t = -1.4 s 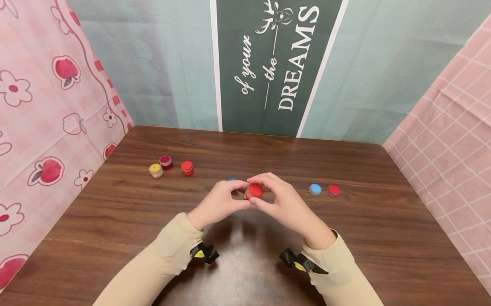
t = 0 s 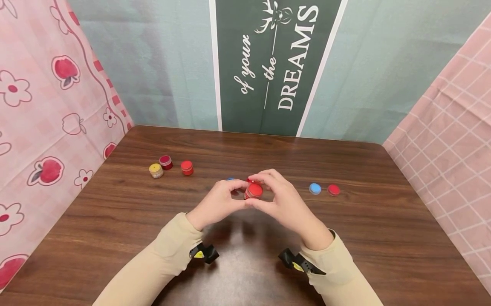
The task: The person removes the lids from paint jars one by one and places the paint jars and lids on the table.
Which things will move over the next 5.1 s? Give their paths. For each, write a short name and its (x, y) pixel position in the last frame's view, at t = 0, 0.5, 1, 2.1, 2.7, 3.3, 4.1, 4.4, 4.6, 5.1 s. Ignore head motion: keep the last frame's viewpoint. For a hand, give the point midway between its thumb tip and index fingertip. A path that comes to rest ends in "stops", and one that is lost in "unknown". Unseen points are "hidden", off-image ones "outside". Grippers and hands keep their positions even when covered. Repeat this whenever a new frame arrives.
orange-red paint jar: (252, 196) (252, 196) (252, 195) (251, 195) (257, 201) (268, 178) (270, 183) stops
orange-red jar lid: (255, 190) (255, 191) (255, 190) (255, 189) (261, 194) (336, 161) (352, 189) (352, 191) stops
left hand: (261, 200) (261, 201) (261, 200) (261, 200) (266, 204) (274, 182) (275, 184) (242, 162) (193, 153) (159, 170)
right hand: (252, 194) (252, 195) (252, 194) (252, 194) (262, 195) (338, 161) (358, 190) (358, 189) (355, 180) (313, 166)

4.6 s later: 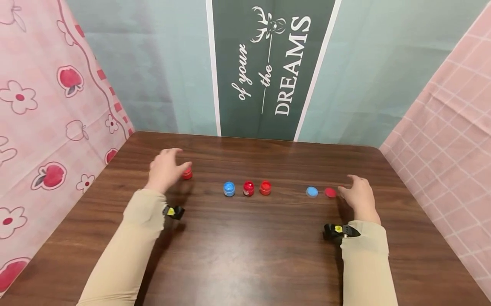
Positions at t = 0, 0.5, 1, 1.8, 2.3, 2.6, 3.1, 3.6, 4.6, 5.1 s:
yellow paint jar: (156, 178) (156, 177) (165, 169) (248, 202) (244, 200) stops
yellow jar lid: (154, 172) (154, 172) (164, 163) (249, 197) (245, 195) stops
left hand: (191, 157) (159, 174) (170, 168) (257, 207) (256, 206) (256, 203) stops
right hand: (350, 183) (308, 169) (278, 180) (246, 201) (242, 200) (243, 198) stops

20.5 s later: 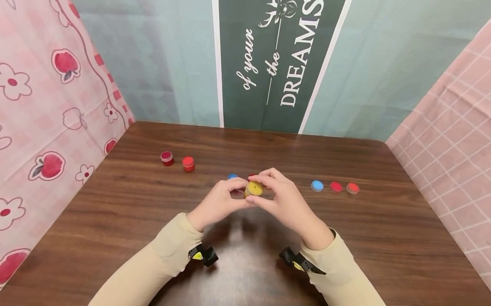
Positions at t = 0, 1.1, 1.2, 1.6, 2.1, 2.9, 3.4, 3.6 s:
yellow paint jar: (252, 194) (252, 194) (252, 195) (251, 194) (250, 198) (229, 194) stops
yellow jar lid: (255, 188) (254, 187) (254, 189) (254, 187) (254, 193) (315, 193) stops
left hand: (262, 199) (262, 199) (262, 200) (261, 200) (262, 203) (236, 198) (236, 197) (224, 186)
right hand: (252, 192) (253, 187) (251, 190) (252, 190) (255, 197) (322, 197) (324, 202) (324, 202)

